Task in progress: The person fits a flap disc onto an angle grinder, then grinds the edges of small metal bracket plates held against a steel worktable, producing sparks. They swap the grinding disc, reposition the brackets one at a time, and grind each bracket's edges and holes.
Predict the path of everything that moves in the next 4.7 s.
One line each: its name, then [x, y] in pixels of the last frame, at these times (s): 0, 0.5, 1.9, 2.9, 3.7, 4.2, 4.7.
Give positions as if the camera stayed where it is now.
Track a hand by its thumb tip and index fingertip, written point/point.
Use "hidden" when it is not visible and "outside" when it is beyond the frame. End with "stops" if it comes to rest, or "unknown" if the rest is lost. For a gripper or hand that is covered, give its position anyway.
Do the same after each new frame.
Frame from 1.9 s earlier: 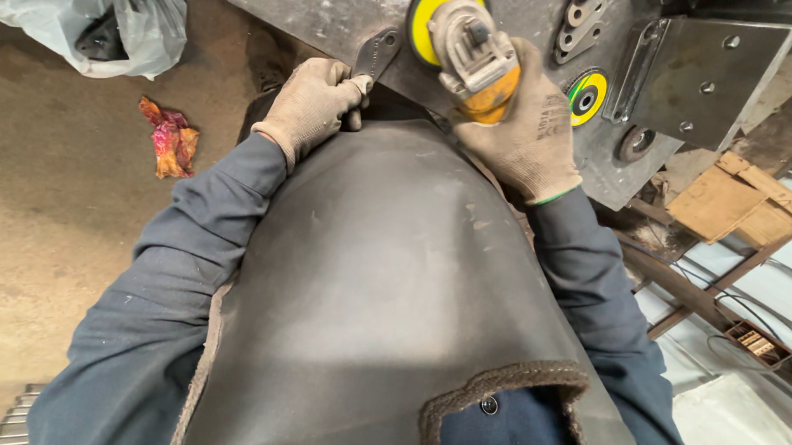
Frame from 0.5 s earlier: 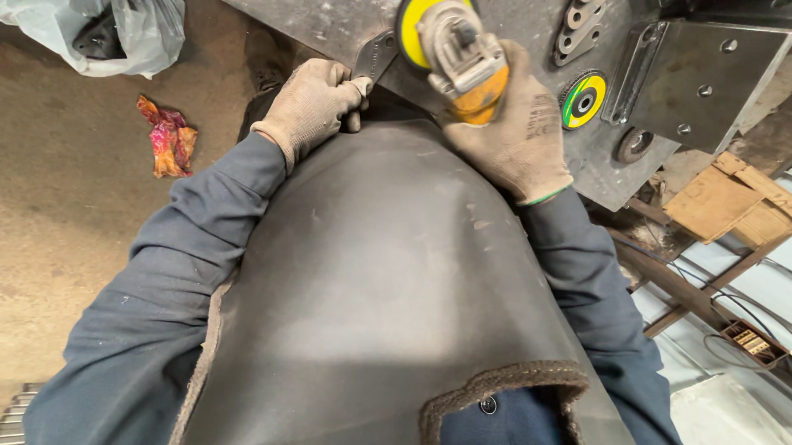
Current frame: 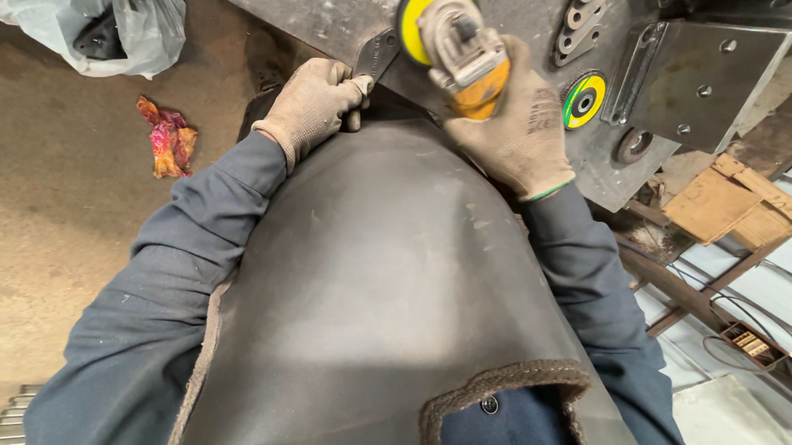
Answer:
yellow DeWalt angle grinder: [473, 74] [468, 72] [638, 186] [639, 256] [688, 138] [618, 122] [469, 103]
small oval metal bracket plate: [376, 58] [373, 58] outside outside outside hidden hidden
small oval metal bracket plate: hidden hidden outside hidden [410, 69] [363, 75] [366, 71]
left hand: [367, 81]/[361, 106] [372, 80]/[364, 103] outside unknown
right hand: [436, 102]/[494, 37] [436, 102]/[491, 30] [676, 186]/[640, 166] [655, 259]/[642, 232] [701, 145]/[681, 116] [631, 121]/[620, 94] [442, 139]/[490, 73]

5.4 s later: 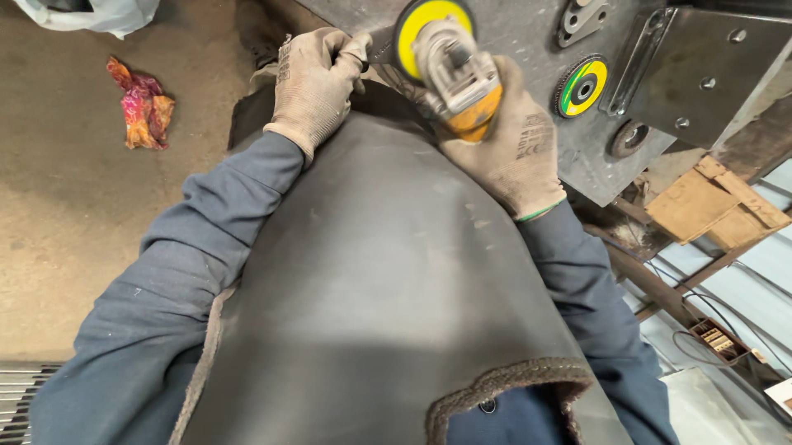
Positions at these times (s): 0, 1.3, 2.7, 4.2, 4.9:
yellow DeWalt angle grinder: [465, 96] [482, 85] [505, 78] [506, 59] [469, 90]
small oval metal bracket plate: [380, 48] [381, 46] [391, 50] [397, 49] [389, 61]
left hand: [367, 37]/[355, 74] [359, 37]/[353, 74] [370, 44]/[363, 79] [377, 57]/[369, 86] [378, 56]/[369, 85]
right hand: [438, 126]/[494, 54] [449, 116]/[504, 55] [466, 110]/[526, 48] [470, 94]/[526, 25] [439, 119]/[497, 51]

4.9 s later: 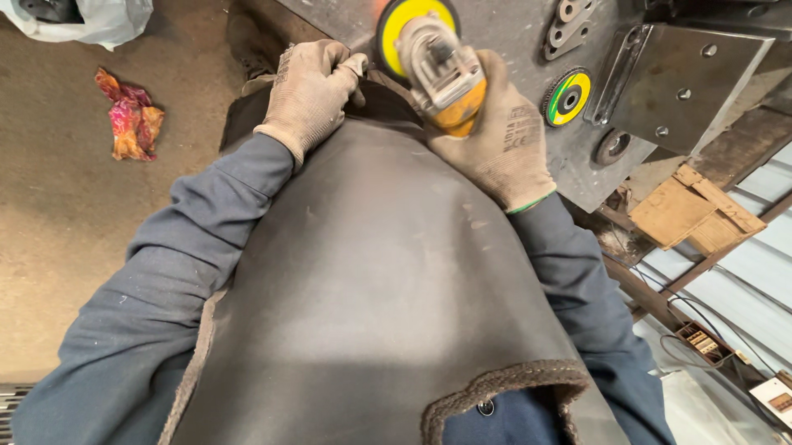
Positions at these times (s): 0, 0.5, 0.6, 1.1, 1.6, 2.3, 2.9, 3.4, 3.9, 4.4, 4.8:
yellow DeWalt angle grinder: [450, 89] [463, 87] [455, 94] [461, 98] [482, 86] [471, 81] [458, 71] [453, 72] [609, 102] [664, 176] [668, 172]
small oval metal bracket plate: [371, 57] [379, 52] [375, 53] [378, 51] [383, 44] [380, 48] [379, 51] [369, 48] [379, 16] outside [380, 21]
left hand: [362, 56]/[353, 85] [363, 57]/[356, 86] [365, 54]/[355, 85] [364, 56]/[356, 84] [362, 52]/[356, 82] [362, 53]/[355, 84] [368, 52]/[359, 85] [367, 53]/[358, 84] [354, 31]/[365, 57] outside [383, 32]/[348, 11]
right hand: [422, 118]/[476, 51] [426, 115]/[485, 51] [426, 122]/[480, 55] [433, 130]/[483, 63] [445, 115]/[501, 55] [438, 109]/[494, 47] [436, 103]/[488, 33] [431, 104]/[479, 33] [597, 95]/[625, 56] [668, 175]/[670, 149] [675, 170]/[673, 141]

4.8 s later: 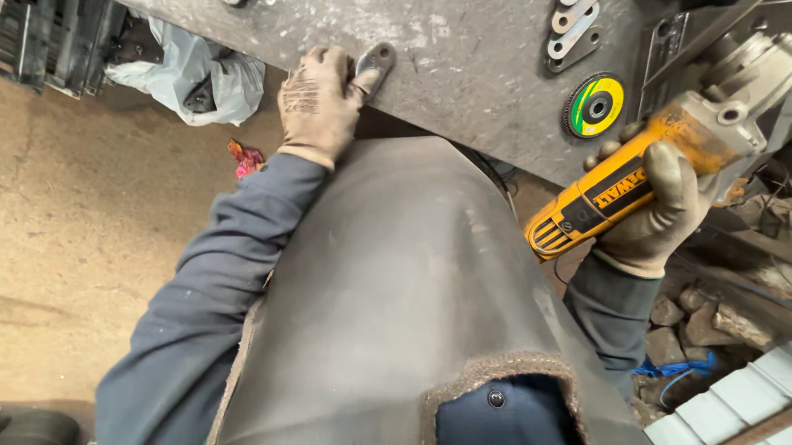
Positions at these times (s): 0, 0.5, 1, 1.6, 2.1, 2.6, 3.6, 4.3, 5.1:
yellow DeWalt angle grinder: [658, 161] [619, 122] [484, 94] [456, 91] [450, 104] [453, 95] [456, 104] [451, 109] [447, 110]
small oval metal bracket plate: [372, 70] [372, 85] [380, 86] [386, 93] [392, 103] [396, 101] [389, 104] stops
left hand: [375, 79]/[348, 69] [365, 97]/[366, 118] [378, 108]/[382, 123] [384, 108]/[376, 132] [391, 118]/[383, 139] [394, 119]/[387, 141] [387, 119]/[383, 140] [382, 116]/[377, 138] [385, 115]/[380, 134]
right hand: [660, 156]/[663, 127] [614, 121]/[627, 86] [459, 134]/[494, 70] [438, 124]/[469, 55] [440, 137]/[468, 67] [430, 126]/[462, 57] [448, 139]/[471, 67] [444, 145]/[469, 74] [440, 145]/[461, 73]

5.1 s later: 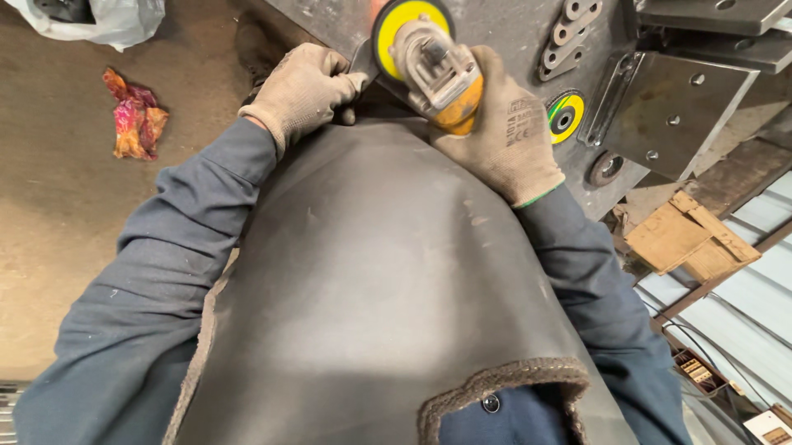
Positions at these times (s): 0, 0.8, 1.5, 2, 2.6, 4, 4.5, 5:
yellow DeWalt angle grinder: [447, 88] [468, 80] [458, 83] [455, 77] [458, 61] [636, 184] [602, 238] [582, 267]
small oval metal bracket plate: [364, 63] [375, 58] [374, 62] [373, 62] [380, 59] [377, 17] outside outside
left hand: [364, 77]/[352, 99] [370, 79]/[358, 100] [372, 82]/[357, 102] [373, 81]/[360, 100] [375, 79]/[362, 97] [359, 67]/[359, 90] outside [455, 27]/[457, 14]
right hand: [430, 126]/[472, 49] [439, 117]/[492, 43] [436, 123]/[482, 48] [441, 115]/[483, 40] [437, 94]/[485, 23] [670, 179]/[635, 160] [632, 244]/[609, 219] [603, 274]/[590, 250]

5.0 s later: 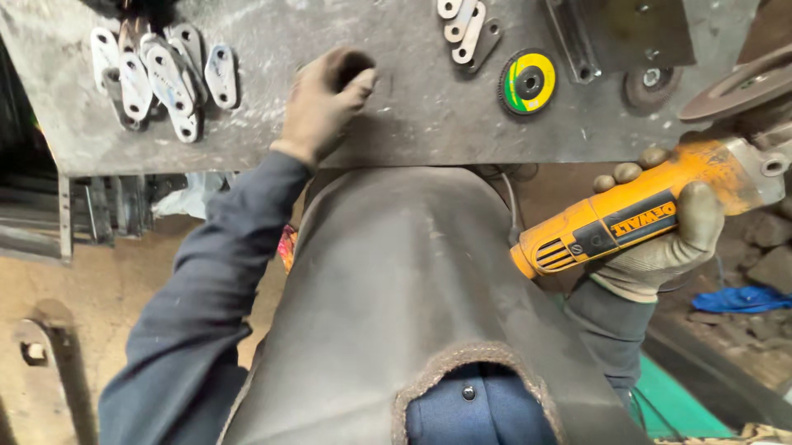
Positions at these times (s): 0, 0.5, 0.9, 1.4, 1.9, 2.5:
yellow DeWalt angle grinder: [668, 198] [686, 190] [661, 151] [628, 111] [585, 91] [437, 110]
small oval metal bracket plate: [449, 5] [395, 63] [365, 95] [352, 118] [344, 143] [339, 147]
right hand: [701, 194]/[671, 172] [719, 187]/[689, 164] [724, 124]/[678, 111] [662, 83]/[615, 86] [613, 63]/[571, 58] [446, 165]/[454, 100]

